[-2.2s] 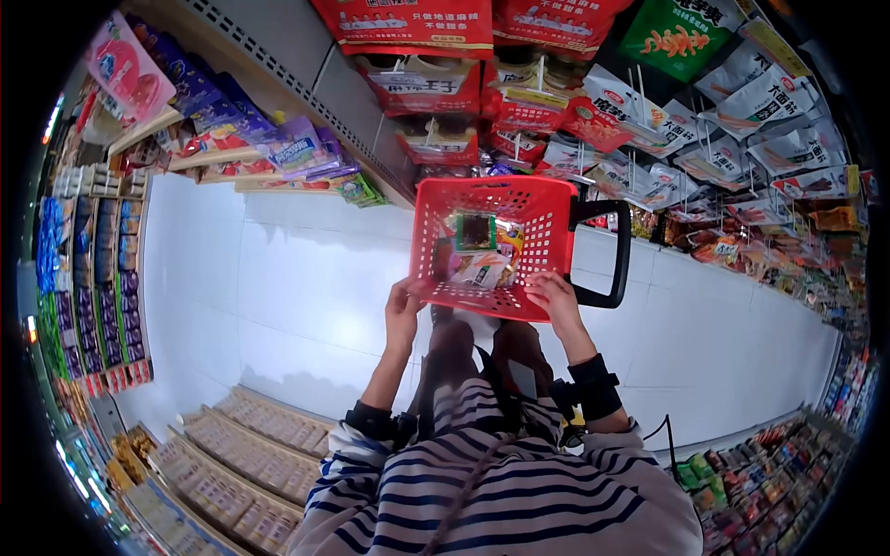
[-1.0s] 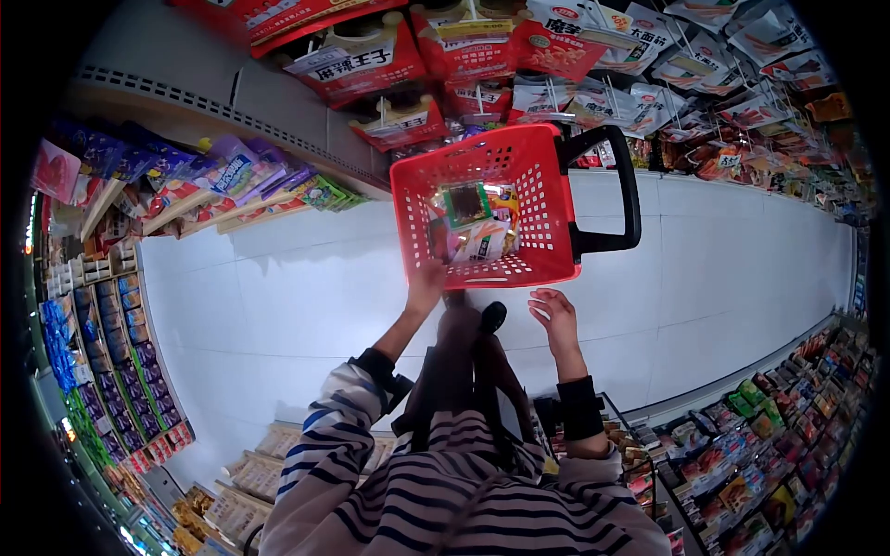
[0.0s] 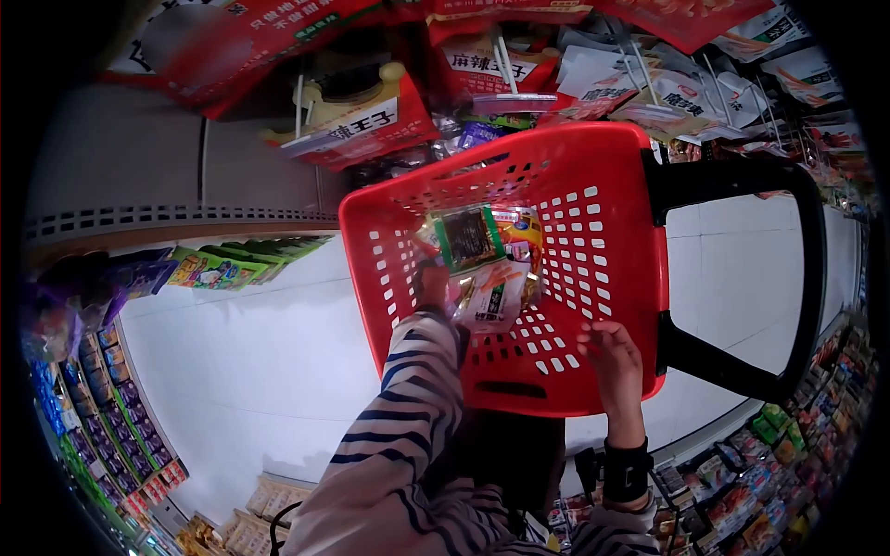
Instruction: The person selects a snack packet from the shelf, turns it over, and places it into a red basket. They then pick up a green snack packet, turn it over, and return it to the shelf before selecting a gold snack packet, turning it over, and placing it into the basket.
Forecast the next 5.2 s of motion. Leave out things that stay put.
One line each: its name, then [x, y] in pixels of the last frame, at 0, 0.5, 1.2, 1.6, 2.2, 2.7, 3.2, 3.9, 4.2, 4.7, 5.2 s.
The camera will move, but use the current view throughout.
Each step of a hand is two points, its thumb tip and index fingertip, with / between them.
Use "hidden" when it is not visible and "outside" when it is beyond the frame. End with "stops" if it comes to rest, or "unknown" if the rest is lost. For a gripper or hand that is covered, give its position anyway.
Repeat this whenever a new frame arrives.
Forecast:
green snack packet: [467, 238] [468, 236] [487, 274] outside hidden hidden hidden hidden hidden hidden hidden
left hand: [452, 268]/[442, 270] [453, 263]/[445, 264] [468, 275]/[458, 272] outside unknown
right hand: [611, 332]/[597, 327] [613, 342]/[599, 334] [697, 452]/[678, 440] unknown

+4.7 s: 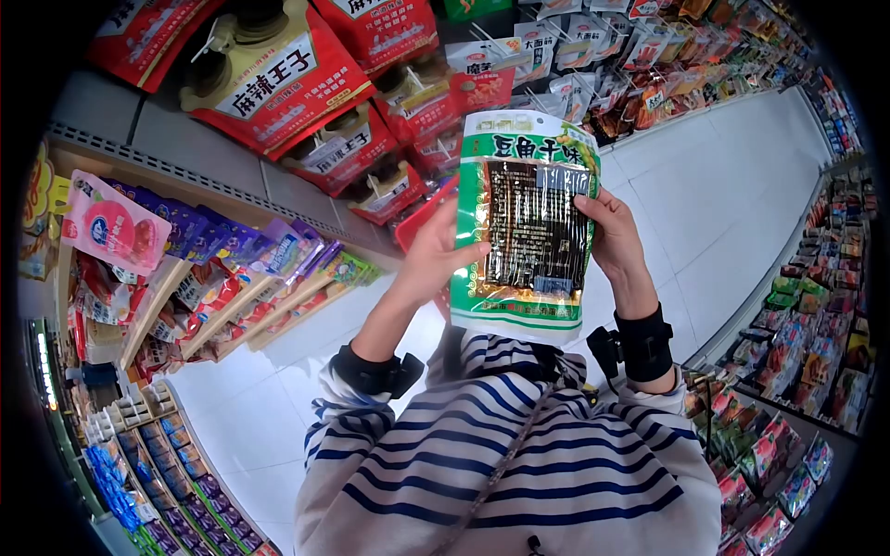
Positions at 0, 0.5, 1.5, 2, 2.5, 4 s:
green snack packet: [526, 225] [534, 201] [519, 118] [553, 130] [520, 165] [501, 172]
left hand: [489, 247]/[483, 197] [487, 251]/[478, 198] [511, 185]/[515, 157] [472, 164]/[460, 125] [462, 222]/[464, 198] [462, 229]/[462, 212]
right hand: [579, 198]/[572, 189] [590, 214]/[589, 182] [526, 175]/[559, 107] [577, 152]/[578, 133] [556, 168]/[556, 152] [540, 184]/[539, 164]

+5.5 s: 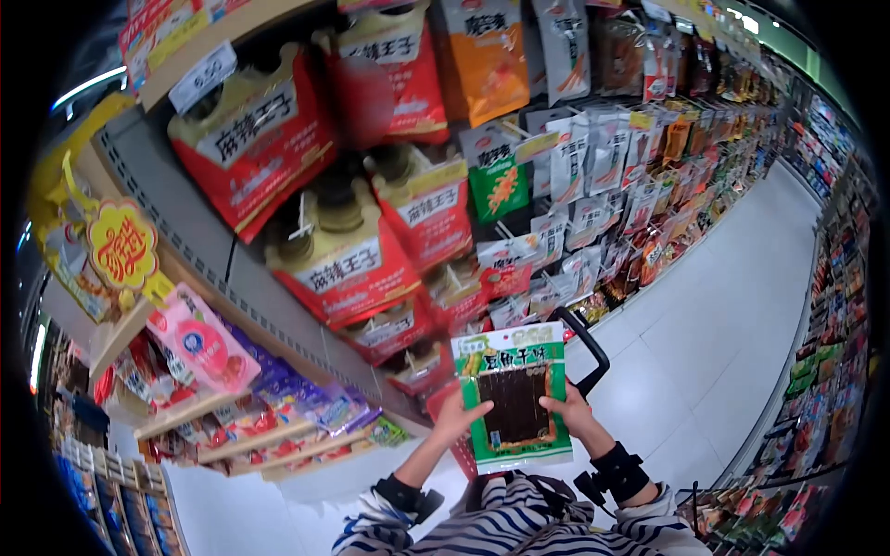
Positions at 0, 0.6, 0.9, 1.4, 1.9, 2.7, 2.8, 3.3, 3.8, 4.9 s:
green snack packet: [515, 396] [615, 382] [691, 355] [754, 313] [781, 211] [779, 184] [780, 181] [760, 161] [754, 139] [744, 89]
left hand: [489, 403]/[486, 390] [600, 388]/[596, 378] [686, 359]/[679, 349] [751, 313]/[745, 308] [764, 228]/[760, 222] [772, 198]/[769, 198] [774, 194]/[771, 194] [760, 175]/[752, 171] [751, 125]/[744, 114] [743, 68]/[738, 64]
right hand: [540, 400]/[539, 385] [633, 390]/[626, 382] [702, 370]/[695, 367] [758, 336]/[753, 334] [788, 227]/[785, 226] [785, 193]/[783, 193] [785, 189]/[782, 189] [766, 161]/[762, 160] [759, 140]/[756, 138] [748, 84]/[744, 83]

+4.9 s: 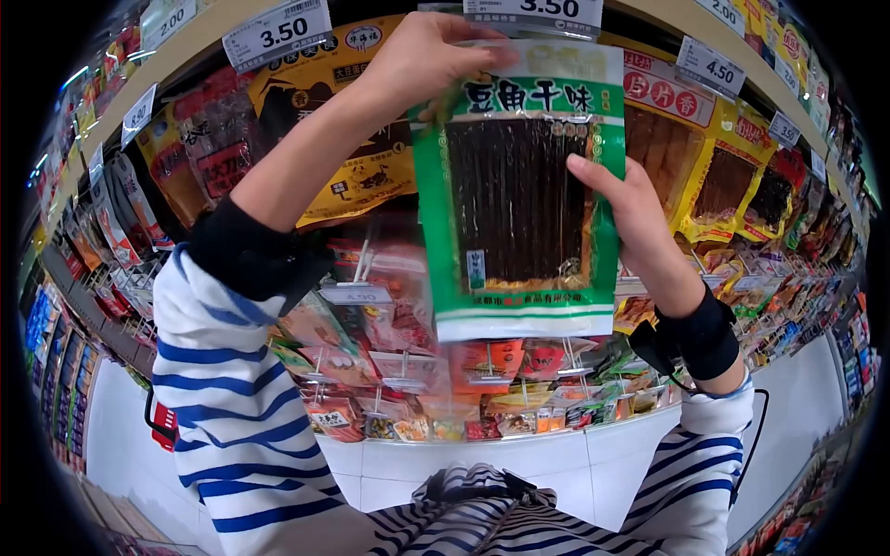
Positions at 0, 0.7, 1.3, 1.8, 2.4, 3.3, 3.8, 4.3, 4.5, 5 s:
green snack packet: [520, 192] [540, 138] [537, 142] [524, 134] [498, 126] [507, 138] stops
left hand: [510, 57]/[502, 47] [520, 15]/[509, 13] [485, 11]/[483, 24] outside/[482, 0] [455, 154]/[452, 142] [422, 181]/[384, 138] [419, 210]/[387, 162] [362, 415]/[320, 395] [329, 437]/[286, 420] [239, 510]/[208, 497]
right hand: [578, 159]/[561, 153] [594, 107]/[581, 108] [593, 104]/[578, 106] [573, 110]/[563, 114] [553, 148]/[552, 147] [651, 200]/[627, 177] [698, 264]/[662, 229] [551, 384]/[530, 377] [511, 395]/[495, 395] [381, 454]/[371, 454]

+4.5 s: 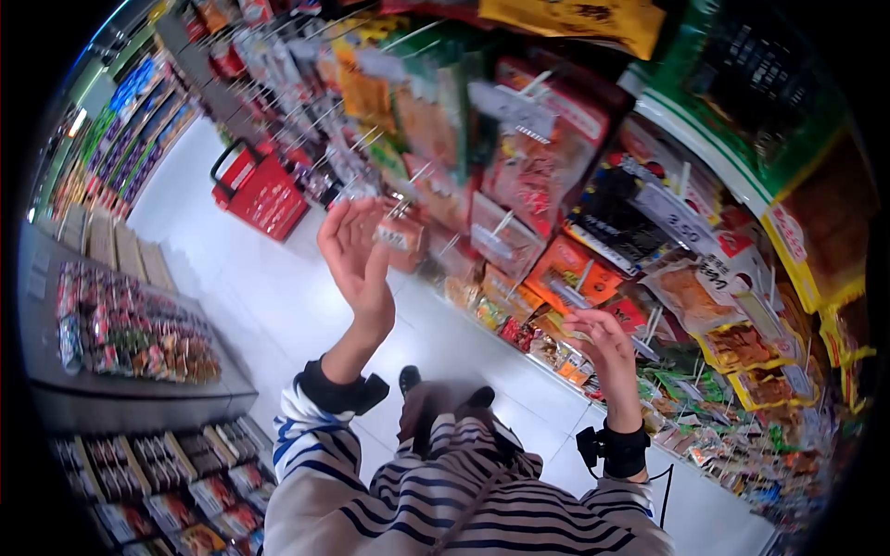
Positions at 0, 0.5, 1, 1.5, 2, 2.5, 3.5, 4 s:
left hand: [384, 243]/[345, 200] [236, 281]/[212, 255] [185, 329]/[181, 321] [165, 277]/[163, 274] [154, 240]/[154, 239] [132, 229]/[133, 228] [167, 161]/[168, 158] [185, 147]/[188, 142]
right hand: [599, 327]/[581, 314] [425, 297]/[414, 291] [253, 281]/[253, 282] [210, 224]/[210, 228] [190, 192]/[190, 197] [161, 191]/[161, 195] [193, 141]/[193, 143] [201, 145]/[203, 146]

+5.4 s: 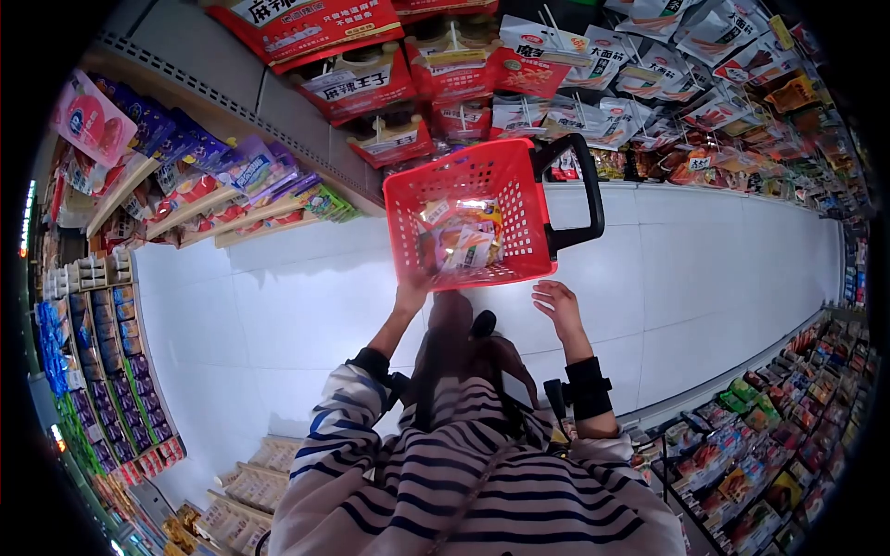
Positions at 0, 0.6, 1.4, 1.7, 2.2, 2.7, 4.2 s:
gold and white snack packet: hidden hidden hidden hidden hidden [482, 269] [442, 226]
left hand: [429, 281]/[425, 273] [424, 252]/[421, 250] [449, 239]/[443, 236] [454, 246]/[450, 244] [460, 255]/[455, 256] [460, 244]/[456, 245] [418, 177]/[437, 172]
right hand: [550, 287]/[542, 284] [514, 250]/[508, 250] [508, 201]/[504, 203] [513, 207]/[507, 206] [516, 210]/[509, 208] [520, 216]/[514, 214] [516, 243]/[516, 186]

